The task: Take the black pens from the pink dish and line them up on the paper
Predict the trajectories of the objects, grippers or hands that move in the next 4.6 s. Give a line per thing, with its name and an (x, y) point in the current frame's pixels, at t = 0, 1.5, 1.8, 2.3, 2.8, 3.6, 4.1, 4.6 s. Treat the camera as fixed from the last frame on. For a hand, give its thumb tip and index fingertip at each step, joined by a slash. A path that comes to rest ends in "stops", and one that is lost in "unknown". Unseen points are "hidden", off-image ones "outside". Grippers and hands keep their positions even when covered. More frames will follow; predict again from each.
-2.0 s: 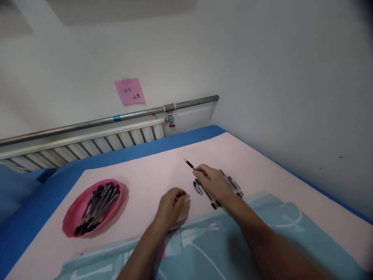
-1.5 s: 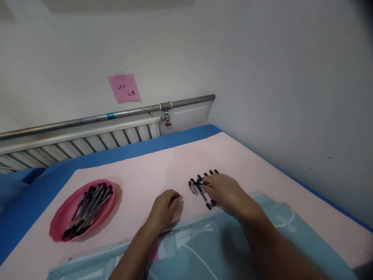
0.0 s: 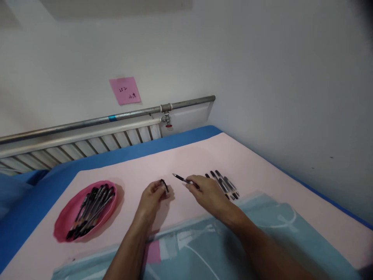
black gel pen: (187, 181) (178, 191) (178, 192) (174, 191) (85, 192) (81, 212) hidden hidden
clear and black pen cap: (164, 185) (167, 187) (167, 187) (164, 186) (87, 180) hidden hidden hidden
left hand: (166, 185)/(167, 184) (172, 186)/(169, 190) (172, 187)/(169, 191) (174, 187)/(172, 192) (94, 186)/(96, 183) (98, 205)/(101, 204) (102, 194)/(100, 197) (156, 193)/(157, 193)
right hand: (189, 183)/(184, 183) (181, 195)/(174, 190) (180, 196)/(174, 192) (178, 194)/(173, 192) (171, 201)/(167, 197) (172, 205)/(168, 208) (191, 178)/(187, 179) (202, 187)/(200, 190)

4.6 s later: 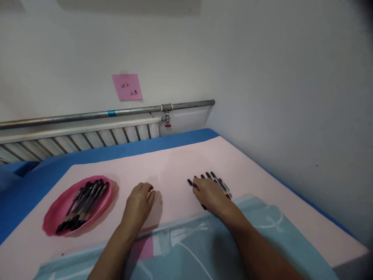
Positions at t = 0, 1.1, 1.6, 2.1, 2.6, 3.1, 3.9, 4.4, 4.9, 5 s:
clear pen barrel with black grip: (194, 189) (195, 190) (188, 196) (178, 192) (176, 193) (176, 193) (176, 194) (194, 176) (210, 166) (210, 166)
thin black ink refill: hidden (193, 186) (185, 191) (165, 188) (149, 180) (151, 181) (152, 181) (190, 169) (209, 158) (209, 158)
left hand: (152, 190)/(153, 190) (164, 197)/(165, 201) (167, 198)/(168, 201) (173, 192)/(172, 196) (154, 182)/(153, 180) (156, 180)/(155, 180) (156, 181)/(157, 183) (171, 192)/(171, 188) (206, 204)/(211, 206) (209, 204)/(212, 204)
right hand: (197, 186)/(195, 189) (200, 192)/(196, 192) (194, 197)/(190, 196) (175, 196)/(176, 198) (172, 194)/(168, 196) (171, 193)/(170, 199) (171, 195)/(171, 200) (187, 175)/(184, 178) (206, 164)/(202, 170) (207, 164)/(202, 169)

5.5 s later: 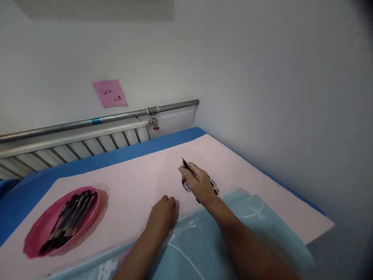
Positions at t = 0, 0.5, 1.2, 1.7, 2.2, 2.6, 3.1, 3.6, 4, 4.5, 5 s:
clear pen barrel with black grip: (189, 170) (182, 175) (180, 179) (162, 195) (162, 196) (163, 196) (164, 195) (164, 195) (163, 195) (162, 194) (160, 194)
thin black ink refill: (184, 161) (175, 169) (172, 172) (154, 191) hidden hidden hidden hidden hidden hidden hidden
left hand: (174, 202)/(175, 208) (152, 201)/(149, 206) (146, 210)/(148, 211) (143, 188)/(143, 186) (150, 188)/(149, 185) (150, 188)/(149, 186) (155, 189)/(153, 189) (156, 188)/(157, 191) (152, 185)/(152, 189) (149, 185)/(148, 190) (149, 186)/(147, 189)
right hand: (182, 168)/(182, 174) (174, 175)/(175, 181) (172, 178)/(174, 184) (158, 196)/(160, 203) (157, 196)/(160, 204) (157, 196)/(160, 204) (160, 196)/(161, 201) (162, 196)/(162, 200) (160, 196)/(162, 197) stops

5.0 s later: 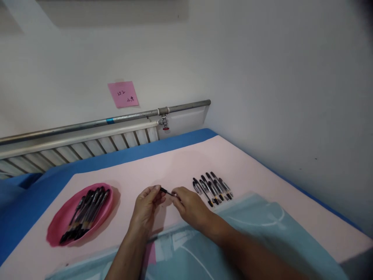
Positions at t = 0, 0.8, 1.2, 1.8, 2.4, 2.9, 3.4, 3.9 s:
clear pen barrel with black grip: (172, 194) (173, 195) (173, 196) (190, 181) (187, 184) (178, 186) (175, 195) (174, 194)
clear and black pen cap: (196, 187) (196, 187) (196, 187) (190, 187) (184, 187) (162, 190) (153, 186) (162, 190)
left hand: (162, 186)/(159, 189) (162, 186)/(160, 190) (162, 186)/(161, 191) (167, 188)/(167, 187) (174, 193)/(173, 194) (164, 188)/(165, 186) (153, 184)/(154, 183) (168, 188)/(166, 190)
right hand: (173, 198)/(172, 197) (173, 198)/(173, 198) (174, 197)/(175, 200) (191, 185)/(190, 185) (191, 190)/(189, 189) (176, 190)/(174, 188) (173, 195)/(169, 197) (174, 197)/(169, 191)

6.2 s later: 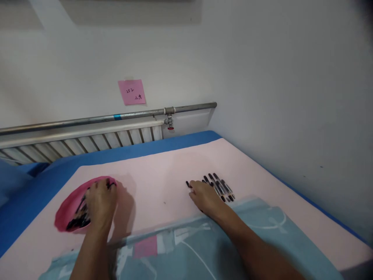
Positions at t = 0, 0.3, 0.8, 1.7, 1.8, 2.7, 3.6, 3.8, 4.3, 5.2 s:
clear pen barrel with black grip: (193, 191) (187, 193) (198, 188) (181, 187) (179, 191) (178, 196) (177, 194) (176, 196) (175, 194) (181, 193)
thin black ink refill: (195, 186) (195, 185) (194, 185) (162, 188) (159, 186) (159, 185) (155, 182) (155, 182) (164, 184) hidden
left hand: (113, 185)/(112, 183) (154, 185)/(155, 179) (168, 193)/(172, 189) (159, 181)/(158, 180) (153, 179)/(152, 178) (156, 179)/(155, 179) (154, 179)/(155, 176) (156, 180)/(157, 176) (170, 189)/(172, 183) (176, 193)/(179, 189)
right hand: (195, 190)/(191, 190) (193, 194)/(188, 191) (199, 189)/(195, 188) (179, 189)/(173, 188) (177, 191)/(170, 190) (176, 196)/(171, 197) (173, 196)/(169, 197) (171, 198)/(168, 199) (172, 197)/(166, 196) (180, 197)/(179, 194)

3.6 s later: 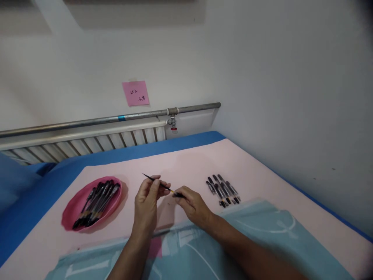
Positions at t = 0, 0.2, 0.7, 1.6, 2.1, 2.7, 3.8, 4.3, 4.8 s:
clear pen barrel with black grip: (181, 196) (180, 197) (179, 196) (185, 195) (182, 196) (165, 212) (183, 222) stops
thin black ink refill: (160, 184) (160, 184) (168, 185) hidden hidden hidden hidden hidden hidden
left hand: (158, 180)/(159, 177) (160, 182)/(161, 177) (174, 191)/(176, 184) (180, 194)/(183, 190) (167, 183)/(170, 184) (166, 183)/(170, 184) (192, 198)/(198, 206) (194, 203)/(195, 210) (194, 202)/(194, 211)
right hand: (177, 197)/(173, 198) (176, 199)/(173, 201) (176, 199)/(170, 198) (185, 198)/(183, 196) (221, 193)/(219, 196) (216, 202)/(212, 206) (194, 192)/(192, 189) (193, 195)/(191, 193) (190, 195)/(191, 196)

